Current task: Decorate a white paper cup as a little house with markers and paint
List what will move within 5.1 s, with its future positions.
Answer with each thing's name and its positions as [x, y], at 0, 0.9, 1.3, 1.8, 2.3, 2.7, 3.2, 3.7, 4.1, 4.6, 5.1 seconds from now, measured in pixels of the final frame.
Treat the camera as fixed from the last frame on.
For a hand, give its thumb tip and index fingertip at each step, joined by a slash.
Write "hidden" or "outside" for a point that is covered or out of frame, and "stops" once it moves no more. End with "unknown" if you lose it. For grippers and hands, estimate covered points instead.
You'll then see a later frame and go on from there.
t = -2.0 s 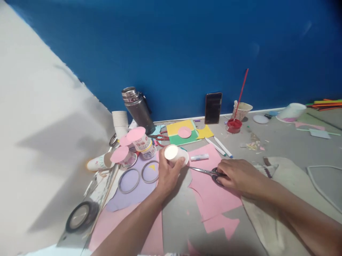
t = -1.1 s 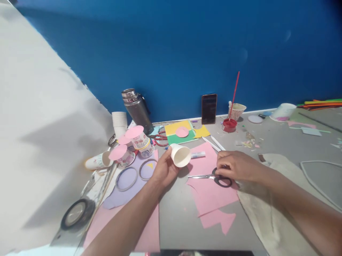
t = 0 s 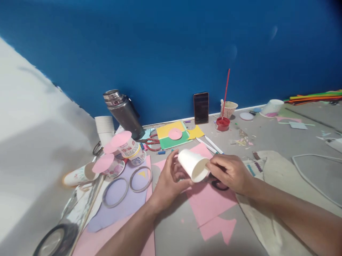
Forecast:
white paper cup: [194, 166] [176, 164] [172, 163] [169, 162] [177, 167] [177, 167] [177, 169] [182, 171] [183, 171] [184, 173] [185, 174]
white marker with pink end: hidden [223, 166] [223, 166] [223, 166] [224, 168] [220, 152] [215, 157] [219, 171] [218, 177] stops
white marker with blue end: [214, 145] [214, 145] [212, 145] [208, 152] [194, 176] stops
left hand: [194, 180]/[184, 152] [171, 158]/[178, 158] [176, 163]/[170, 154] [166, 156]/[169, 154] [176, 161]/[179, 160] [176, 162]/[179, 160] [173, 159]/[184, 159] [176, 160]/[188, 161] [178, 161]/[188, 163] [179, 162]/[189, 163] [180, 163]/[189, 163]
right hand: [208, 163]/[215, 175] [216, 145]/[216, 144] [218, 149]/[216, 147] [214, 149]/[206, 148] [220, 159]/[219, 162] [226, 157]/[225, 156] [218, 171]/[210, 158] [212, 176]/[210, 175] [210, 183]/[206, 180] [211, 186]/[206, 183] [212, 185]/[206, 185]

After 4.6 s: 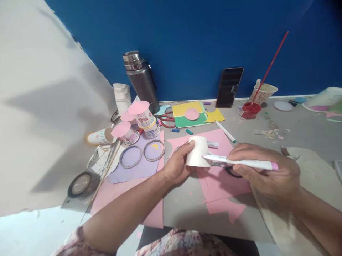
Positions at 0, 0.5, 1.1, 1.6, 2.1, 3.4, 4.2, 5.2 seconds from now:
white paper cup: [198, 152] [199, 153] [199, 155] [199, 155] [200, 155] [201, 157] stops
white marker with pink end: [240, 162] [242, 163] [242, 170] [242, 175] [244, 172] [244, 184] [242, 188] [248, 193]
left hand: [195, 140]/[204, 143] [196, 141]/[205, 143] [200, 144]/[205, 144] [199, 143]/[203, 144] [198, 143]/[206, 145] [201, 143]/[205, 142] stops
right hand: [232, 168]/[229, 163] [232, 167]/[228, 165] [231, 170]/[227, 171] [232, 174]/[227, 173] [232, 173]/[228, 172] [233, 179]/[228, 183] [235, 186]/[228, 183] [274, 205]/[232, 182]

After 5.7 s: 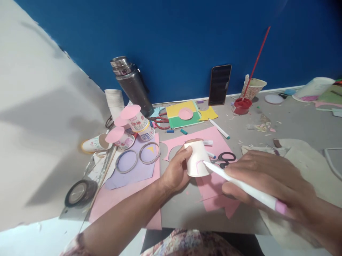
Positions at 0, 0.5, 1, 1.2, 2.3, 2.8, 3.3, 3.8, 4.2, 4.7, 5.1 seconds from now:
white marker with pink end: [244, 186] [249, 178] [252, 178] [251, 173] [251, 172] [245, 174] [244, 174] [241, 180] [250, 170] [248, 169] [251, 171]
left hand: [194, 146]/[202, 140] [191, 145]/[202, 143] [191, 144]/[203, 142] [193, 145]/[203, 142] [195, 149]/[205, 145] [199, 149]/[205, 145] [199, 150]/[204, 147] [199, 149]/[203, 148] [196, 146]/[203, 145] [196, 148]/[206, 146] [196, 148]/[206, 148]
right hand: [232, 182]/[227, 179] [232, 172]/[230, 174] [235, 172]/[231, 175] [236, 169]/[229, 171] [233, 169]/[229, 171] [229, 170]/[225, 174] [228, 170]/[223, 175] [224, 181]/[224, 184] [231, 168]/[228, 172] [230, 168]/[228, 169] [234, 169]/[231, 172]

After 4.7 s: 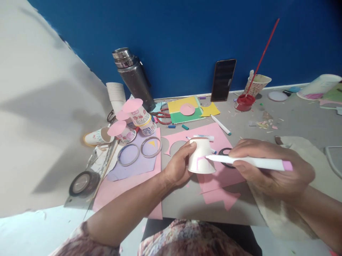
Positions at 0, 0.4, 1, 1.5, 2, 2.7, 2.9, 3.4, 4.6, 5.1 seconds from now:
white marker with pink end: [249, 162] [252, 164] [255, 163] [256, 165] [253, 164] [253, 165] [248, 167] [245, 168] [241, 157] [241, 152]
left hand: [198, 142]/[207, 141] [198, 142]/[207, 143] [198, 141]/[207, 143] [196, 141]/[208, 143] [199, 144]/[208, 142] [201, 144]/[208, 141] [201, 145]/[208, 142] [201, 144]/[208, 142] [191, 136]/[209, 139] [192, 136]/[209, 139]
right hand: [231, 161]/[229, 162] [235, 162]/[232, 165] [236, 160]/[235, 165] [238, 160]/[237, 165] [233, 162]/[231, 165] [233, 164]/[229, 165] [231, 165]/[228, 166] [230, 168]/[227, 171] [226, 156]/[226, 161] [228, 153]/[227, 155]

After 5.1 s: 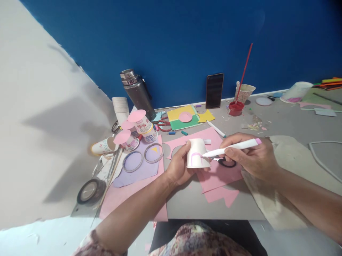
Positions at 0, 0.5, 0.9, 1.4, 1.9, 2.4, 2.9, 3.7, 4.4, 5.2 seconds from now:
white marker with pink end: [232, 149] [232, 149] [234, 151] [232, 147] [230, 151] [230, 154] [229, 157] [229, 160] [232, 158] [235, 154]
left hand: [191, 139]/[206, 141] [191, 140]/[206, 143] [191, 140]/[208, 141] [191, 139]/[207, 141] [191, 139]/[207, 141] [197, 143]/[202, 145] [198, 143]/[202, 147] [196, 143]/[201, 145] [194, 140]/[205, 144] [191, 140]/[203, 147]
right hand: [221, 150]/[221, 152] [222, 150]/[222, 155] [222, 150]/[222, 156] [222, 146]/[222, 153] [220, 149]/[221, 156] [218, 158]/[218, 157] [216, 161]/[216, 161] [216, 161]/[217, 165] [217, 160]/[216, 162] [221, 157]/[220, 160]

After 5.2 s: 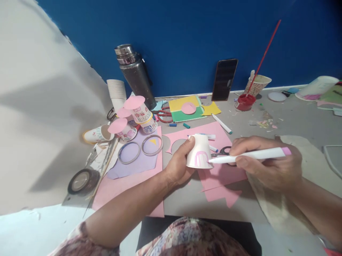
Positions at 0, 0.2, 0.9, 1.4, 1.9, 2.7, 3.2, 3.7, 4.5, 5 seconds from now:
white paper cup: [199, 151] [200, 152] [201, 153] [201, 152] [201, 152] [202, 149] [198, 150] [198, 150] [205, 147] [208, 148]
white marker with pink end: [250, 156] [249, 152] [247, 158] [248, 155] [246, 161] [260, 137] [252, 144] [243, 157] [253, 133] [260, 133]
left hand: [196, 134]/[208, 144] [196, 134]/[208, 143] [197, 136]/[207, 140] [198, 135]/[209, 139] [200, 138]/[206, 141] [194, 133]/[206, 139] [189, 132]/[205, 139] [192, 131]/[207, 141] [206, 148]/[204, 131] [223, 169]/[203, 130]
right hand: [231, 158]/[230, 160] [232, 155]/[230, 156] [228, 160]/[228, 162] [230, 157]/[230, 161] [226, 160]/[227, 165] [245, 136]/[239, 134] [237, 143]/[233, 145] [227, 159]/[225, 160] [242, 129]/[236, 133] [252, 130]/[241, 134]

